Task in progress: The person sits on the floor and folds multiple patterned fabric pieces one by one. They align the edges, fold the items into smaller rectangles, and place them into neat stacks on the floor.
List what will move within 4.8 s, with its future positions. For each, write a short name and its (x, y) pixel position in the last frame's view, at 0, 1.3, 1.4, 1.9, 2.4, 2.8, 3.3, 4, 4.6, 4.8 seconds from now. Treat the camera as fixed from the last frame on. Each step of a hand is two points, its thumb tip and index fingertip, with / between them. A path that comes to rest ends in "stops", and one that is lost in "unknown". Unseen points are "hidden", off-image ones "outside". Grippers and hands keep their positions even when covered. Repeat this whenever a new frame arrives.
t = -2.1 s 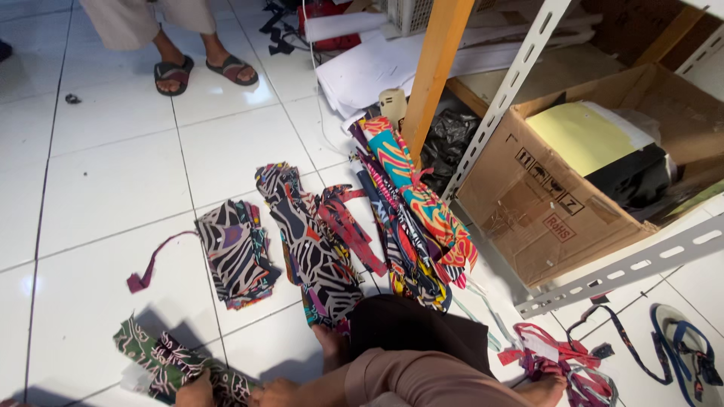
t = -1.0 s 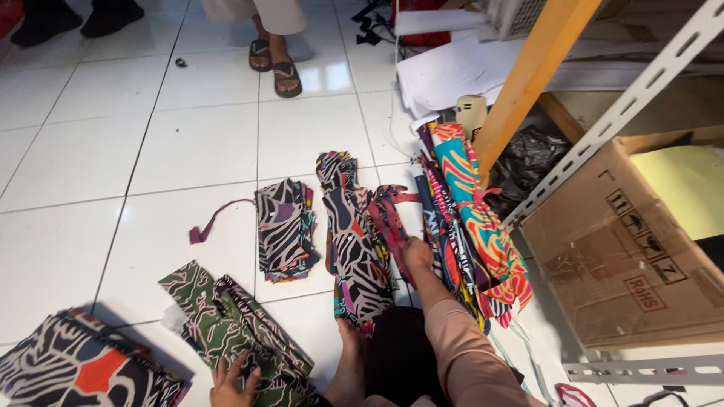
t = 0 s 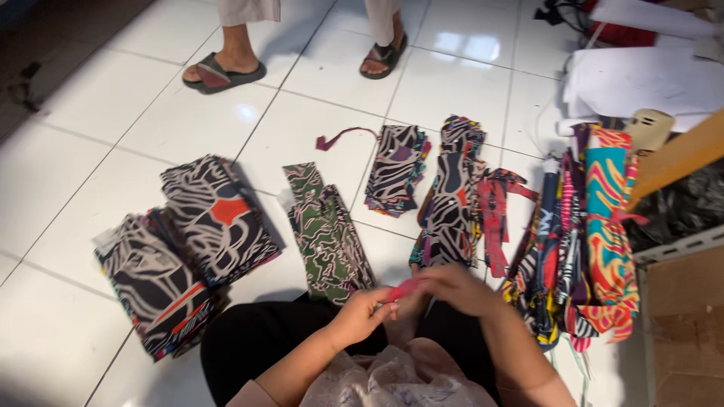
green patterned fabric bundle: (330, 243) (321, 241) (322, 242) (362, 181) (320, 255) (322, 255) (444, 259) (482, 285) (476, 295) (473, 293)
red fabric tie strip: (402, 291) (331, 294) (331, 298) (345, 258) (361, 265) (355, 264) (470, 248) (482, 275) (470, 263) (465, 263)
left hand: (395, 307)/(396, 291) (328, 260)/(318, 259) (328, 261)/(322, 257) (324, 261)/(321, 266) (329, 256)/(323, 260) (329, 250)/(329, 249) (448, 265)/(442, 261) (460, 280)/(472, 281) (467, 284)/(467, 291) (465, 281)/(468, 287)
right hand: (424, 283)/(422, 287) (338, 250)/(342, 242) (334, 254)/(338, 248) (372, 172)/(373, 163) (332, 267)/(340, 259) (361, 250)/(359, 248) (470, 257)/(468, 250) (469, 313)/(467, 301) (485, 290)/(499, 267) (471, 312)/(494, 283)

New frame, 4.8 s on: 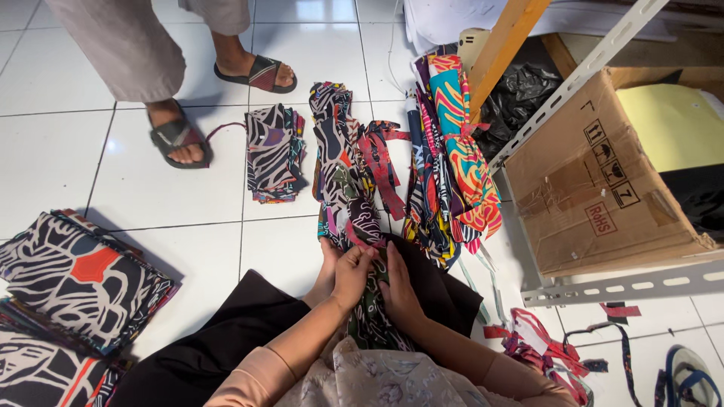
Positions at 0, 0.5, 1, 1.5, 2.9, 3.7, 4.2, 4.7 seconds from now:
green patterned fabric bundle: (369, 269) (371, 266) (384, 260) (405, 249) (391, 258) (387, 276) (383, 265) (380, 272)
red fabric tie strip: (362, 240) (358, 244) (383, 242) (407, 242) (397, 264) (396, 267) (404, 286) (401, 287)
left hand: (373, 254)/(378, 257) (368, 251)/(371, 253) (382, 265)/(383, 259) (407, 261)/(399, 254) (371, 246)/(373, 266) (394, 276)/(395, 274) (390, 273)/(385, 256) (386, 274)/(381, 259)
right hand: (383, 281)/(392, 248) (381, 259)/(375, 252) (394, 258)/(393, 261) (407, 249)/(405, 254) (419, 253)/(421, 260) (408, 272)/(404, 262) (404, 277)/(404, 271) (396, 272)/(395, 260)

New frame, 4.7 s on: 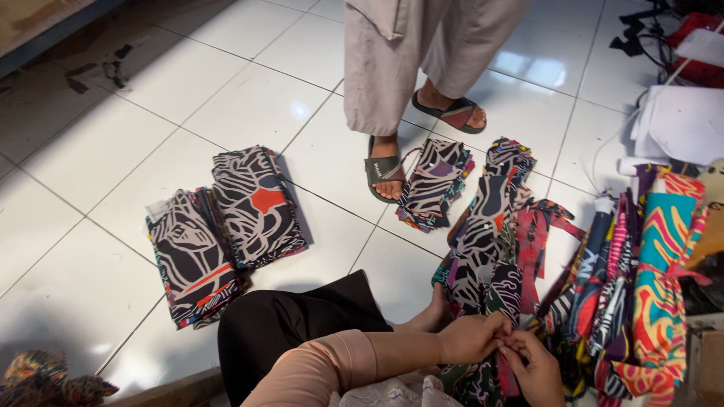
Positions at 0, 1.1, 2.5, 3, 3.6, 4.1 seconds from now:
green patterned fabric bundle: (496, 339) (496, 333) (702, 247) (689, 258) (689, 265) (689, 265)
red fabric tie strip: (506, 367) (495, 338) (696, 256) (683, 269) hidden hidden
left hand: (501, 345)/(504, 328) (490, 322)/(499, 316) (468, 245)/(460, 220) (417, 267)/(422, 263) (252, 249)/(243, 248) (252, 248)/(243, 249)
right hand: (504, 348)/(509, 337) (505, 353)/(509, 351) (661, 301)/(716, 265) (645, 273)/(705, 258) (415, 275)/(421, 256) (296, 235)/(300, 226)

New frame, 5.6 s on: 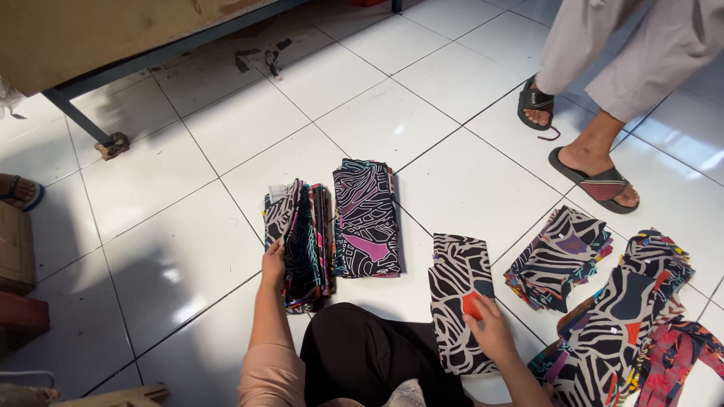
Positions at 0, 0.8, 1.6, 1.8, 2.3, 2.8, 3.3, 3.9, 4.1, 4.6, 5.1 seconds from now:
black-and-white fabric with orange patch: (464, 303) (474, 251) hidden hidden hidden hidden hidden hidden hidden hidden hidden
black-and-white fabric with orange stripe: (283, 232) (438, 295) (460, 299) (457, 302) (464, 301) (449, 313) (475, 291) stops
small patterned fabric with purple patch: (560, 258) (560, 258) (552, 244) (549, 245) (461, 280) (448, 273) (470, 262) stops
long black-and-white fabric with grey patch: (620, 322) (620, 322) (620, 322) (620, 322) (620, 322) (597, 320) (600, 311) (602, 302) (616, 303) (638, 292) (609, 314)
left hand: (287, 241)/(288, 234) (442, 302)/(439, 291) (437, 303)/(424, 291) (433, 299)/(426, 293) (441, 297)/(431, 286) (433, 291)/(419, 279) (522, 344)/(524, 338) (545, 358)/(534, 357) (556, 340)/(559, 344) (594, 298)/(585, 307) (582, 330)/(585, 315)
right hand: (467, 316)/(477, 299) (454, 285)/(445, 250) (514, 254)/(528, 253) (530, 251)/(533, 249) (442, 320)/(440, 311) (596, 339)/(619, 339) (567, 366)/(580, 369) (574, 362)/(573, 366) (581, 370)/(598, 333) (624, 344)/(624, 323) (632, 280)/(627, 270)

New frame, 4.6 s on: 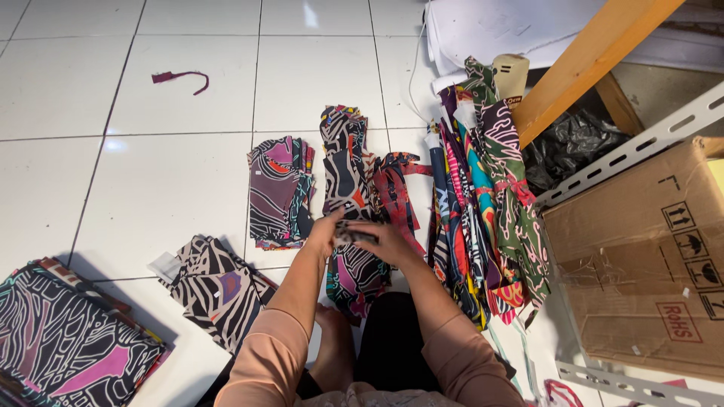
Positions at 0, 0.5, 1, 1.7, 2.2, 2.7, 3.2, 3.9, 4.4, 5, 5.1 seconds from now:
black-and-white fabric with orange patch: hidden hidden hidden hidden hidden hidden hidden hidden (248, 312) (429, 396) (426, 389)
black-and-white fabric with orange stripe: (235, 308) (235, 308) (279, 353) (279, 322) (272, 312) (267, 328) (267, 328) hidden hidden hidden hidden
long black-and-white fabric with grey patch: (350, 187) (347, 221) (225, 289) (228, 304) (220, 304) (211, 322) (226, 299) (244, 308) (201, 286) (411, 355) (412, 346)
red fabric tie strip: hidden hidden hidden (390, 211) (391, 199) (351, 345) outside outside outside outside (472, 404)
left hand: (338, 211)/(342, 219) (341, 251)/(335, 237) (270, 341)/(268, 336) (242, 334)/(214, 339) (225, 335)/(209, 333) (357, 338)/(344, 303) (280, 329)/(273, 320) (241, 305)/(246, 306) (216, 306)/(208, 293) (423, 373)/(405, 350) (422, 376)/(401, 357)
right hand: (364, 238)/(355, 221) (342, 180)/(338, 173) (227, 287)/(221, 259) (395, 217)/(406, 213) (407, 206)/(405, 206) (375, 300)/(372, 302) (396, 347)/(397, 326) (266, 315)/(263, 302) (255, 340)/(250, 280) (470, 391)/(467, 374) (478, 355)/(477, 372)

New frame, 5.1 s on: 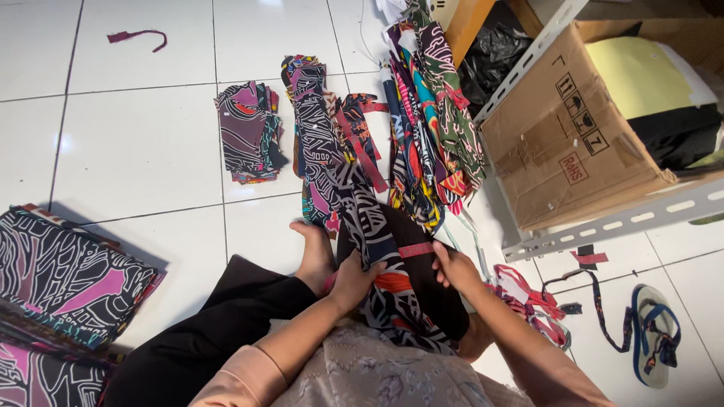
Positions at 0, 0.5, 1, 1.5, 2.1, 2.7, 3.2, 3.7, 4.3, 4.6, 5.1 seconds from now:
long black-and-white fabric with grey patch: (373, 243) (363, 223) (359, 222) (360, 215) (359, 206) (356, 208) (362, 214) (357, 207) stops
red fabric tie strip: (415, 250) (365, 247) (348, 257) (375, 226) (364, 213) (373, 237) (372, 238) (376, 230) (383, 240) (372, 247) (357, 217)
left hand: (384, 266)/(367, 258) (373, 271)/(351, 261) (338, 245)/(337, 253) (368, 254)/(377, 246) (370, 236)/(368, 229) (371, 247)/(371, 243) (359, 249)/(351, 251) (375, 237)/(378, 242) (382, 252)/(378, 245) (370, 253)/(377, 243) (362, 236)/(356, 211)
right hand: (432, 250)/(433, 267) (374, 248)/(373, 241) (370, 262)/(363, 254) (374, 248)/(364, 239) (381, 248)/(377, 239) (383, 240)/(380, 245) (385, 238)/(385, 239) (385, 241)/(388, 238) (384, 247)/(386, 253) (386, 238)/(376, 227) (379, 251)/(371, 244)

